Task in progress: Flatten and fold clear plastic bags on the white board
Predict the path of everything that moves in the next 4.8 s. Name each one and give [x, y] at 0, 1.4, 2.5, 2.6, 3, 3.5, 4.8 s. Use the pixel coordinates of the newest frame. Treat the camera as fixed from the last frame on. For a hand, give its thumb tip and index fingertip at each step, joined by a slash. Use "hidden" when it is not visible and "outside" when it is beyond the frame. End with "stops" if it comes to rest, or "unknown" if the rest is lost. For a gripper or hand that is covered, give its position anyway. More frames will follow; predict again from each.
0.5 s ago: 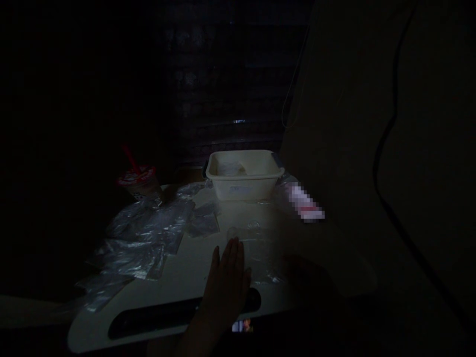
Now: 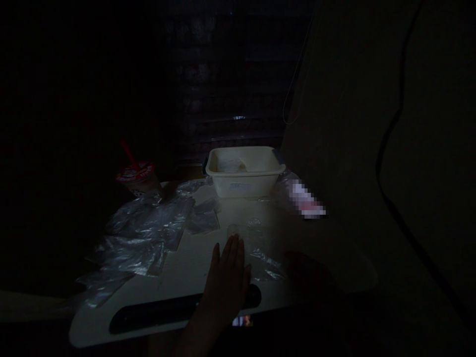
right hand: [290, 269]/[281, 255] [292, 261]/[287, 252] [295, 254]/[291, 245] [303, 250]/[298, 241] [258, 252]/[252, 232] [256, 259]/[261, 235] unknown

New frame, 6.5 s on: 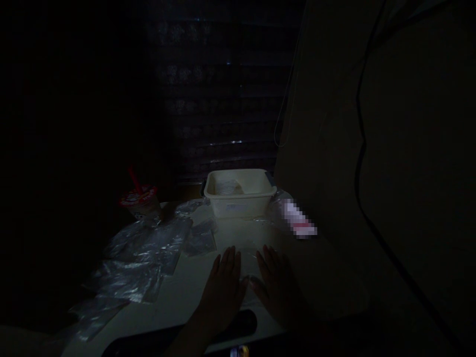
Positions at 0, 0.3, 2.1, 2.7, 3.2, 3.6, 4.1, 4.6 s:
clear plastic bag: [249, 270] [250, 270] [238, 246] [236, 243] [239, 251] [242, 250] [245, 250] [239, 250]
left hand: [245, 281]/[241, 255] [242, 274]/[237, 249] [228, 241]/[229, 240] [222, 240]/[224, 239] [220, 246]/[223, 246] [220, 241]/[226, 231] [228, 253]/[231, 237] [228, 259]/[233, 241]
right hand: [253, 281]/[256, 256] [260, 271]/[258, 250] [251, 234]/[245, 236] [256, 234]/[250, 232] [257, 233]/[254, 233] [263, 223]/[261, 224] [265, 224]/[262, 227] [232, 252]/[227, 234]

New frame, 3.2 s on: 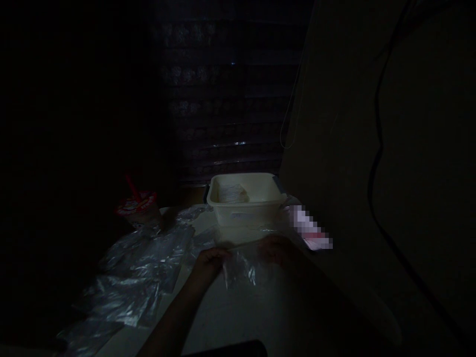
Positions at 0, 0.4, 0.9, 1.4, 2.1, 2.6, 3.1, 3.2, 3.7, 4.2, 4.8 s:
clear plastic bag: [245, 266] [249, 264] [251, 264] [245, 264] [245, 265] [251, 265] [251, 264] [251, 264] [252, 269] [253, 272] [251, 274]
left hand: [225, 260]/[228, 260] [225, 254]/[231, 242] [233, 268]/[237, 249] [233, 274]/[239, 252] [236, 274]/[236, 252] [237, 273]/[237, 251] [238, 274]/[240, 248] [238, 274]/[240, 249] [240, 275]/[239, 249] [242, 277]/[239, 250] [241, 273]/[237, 244]
right hand: [265, 245]/[262, 245] [271, 234]/[269, 234] [274, 235]/[271, 237] [239, 268]/[232, 246] [245, 278]/[249, 252] [267, 268]/[271, 248] [261, 247]/[255, 241] [255, 251]/[250, 243] [258, 258]/[257, 257] [257, 263]/[257, 258] [254, 262]/[250, 258]

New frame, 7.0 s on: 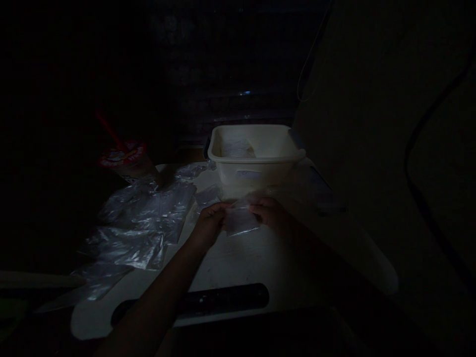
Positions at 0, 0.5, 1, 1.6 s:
left hand: [230, 213]/[233, 211] [226, 210]/[230, 215] [230, 218]/[235, 199] [229, 225]/[234, 207]
right hand: [248, 210]/[246, 210] [251, 202]/[248, 209] [257, 203]/[250, 196] [233, 230]/[234, 208]

